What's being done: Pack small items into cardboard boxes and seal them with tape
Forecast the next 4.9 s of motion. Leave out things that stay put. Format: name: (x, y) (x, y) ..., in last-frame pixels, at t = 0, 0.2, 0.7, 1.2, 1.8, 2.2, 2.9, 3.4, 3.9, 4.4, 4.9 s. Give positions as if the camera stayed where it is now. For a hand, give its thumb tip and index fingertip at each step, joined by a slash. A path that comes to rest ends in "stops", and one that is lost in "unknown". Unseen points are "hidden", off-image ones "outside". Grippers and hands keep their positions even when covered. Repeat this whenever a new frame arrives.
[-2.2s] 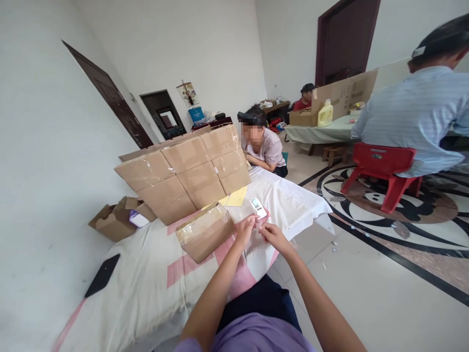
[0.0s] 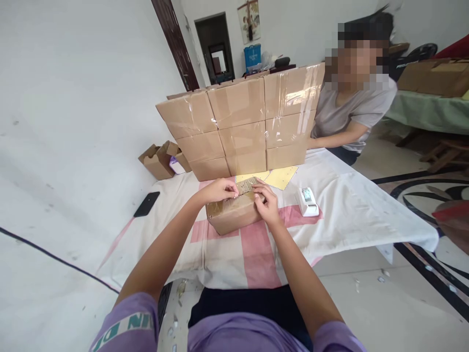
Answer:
strip of clear tape: (245, 186) (245, 187) (246, 187) (246, 187) (236, 191) stops
left hand: (238, 196)/(238, 197) (238, 198)/(238, 199) (239, 199)/(238, 192) (235, 192)/(235, 195) (213, 204)/(213, 204) (218, 205)/(216, 205) (218, 200)/(214, 201) (219, 201)/(215, 203) (217, 200)/(214, 202) (221, 202)/(218, 203) (220, 203)/(219, 204)

